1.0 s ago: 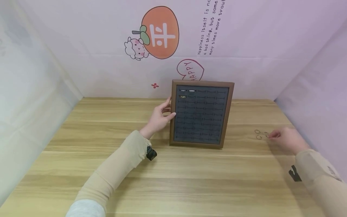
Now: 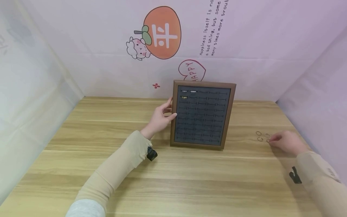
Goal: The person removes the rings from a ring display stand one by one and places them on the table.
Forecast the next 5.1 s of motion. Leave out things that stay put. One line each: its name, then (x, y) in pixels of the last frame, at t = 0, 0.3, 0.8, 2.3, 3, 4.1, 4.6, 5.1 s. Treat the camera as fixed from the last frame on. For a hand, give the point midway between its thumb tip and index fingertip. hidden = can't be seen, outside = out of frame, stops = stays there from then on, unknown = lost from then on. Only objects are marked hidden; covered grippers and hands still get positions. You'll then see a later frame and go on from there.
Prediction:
silver band ring: (193, 92) (193, 92) (193, 92) (193, 92) (193, 91) (194, 92) (194, 92) (201, 100)
right hand: (273, 142) (277, 133) (269, 118) (206, 92) (198, 92) (199, 92) (199, 93) (206, 101)

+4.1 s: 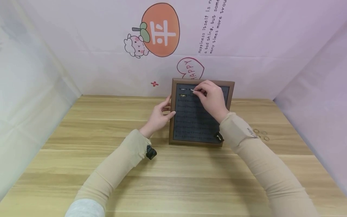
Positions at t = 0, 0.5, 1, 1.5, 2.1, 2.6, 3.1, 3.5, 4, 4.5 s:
silver band ring: (192, 90) (193, 91) (199, 98) (217, 113) (248, 126) (259, 135) (260, 140) (258, 142) stops
right hand: (198, 91) (198, 92) (205, 100) (224, 116) (253, 129) (265, 139) (264, 143) (263, 145) (263, 145) (266, 136)

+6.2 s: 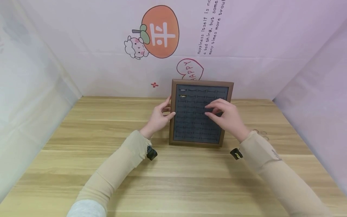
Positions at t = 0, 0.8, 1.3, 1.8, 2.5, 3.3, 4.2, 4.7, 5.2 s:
ornate gold ring: (183, 96) (183, 96) (183, 96) (182, 96) (182, 97) (183, 98) (194, 108) (208, 112) (226, 115)
right hand: (210, 111) (193, 99) (187, 97) (185, 97) (186, 98) (186, 99) (198, 110) (212, 114) (232, 117)

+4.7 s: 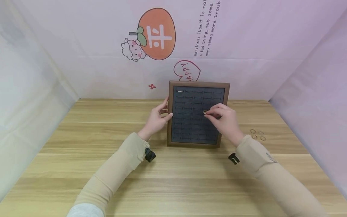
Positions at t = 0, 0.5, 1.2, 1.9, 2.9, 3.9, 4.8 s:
ornate gold ring: (205, 113) (223, 115) (261, 126) (267, 141) (265, 145) stops
right hand: (209, 115) (228, 118) (265, 129) (269, 144) (268, 147) (267, 132) (237, 120)

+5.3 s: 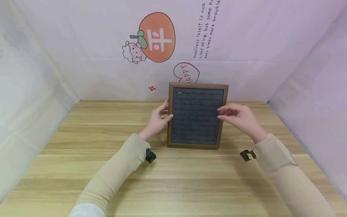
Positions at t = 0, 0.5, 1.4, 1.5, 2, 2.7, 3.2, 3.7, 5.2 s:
slim pale metal ring: (180, 93) (180, 93) (180, 93) (180, 93) (179, 93) (180, 94) (182, 94) (191, 101) (238, 128)
right hand: (221, 114) (207, 105) (188, 94) (187, 94) (184, 94) (184, 94) (187, 96) (197, 103) (242, 130)

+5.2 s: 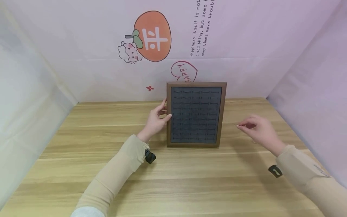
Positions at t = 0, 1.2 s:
slim pale metal ring: (237, 125) (257, 143)
right hand: (241, 128) (262, 144)

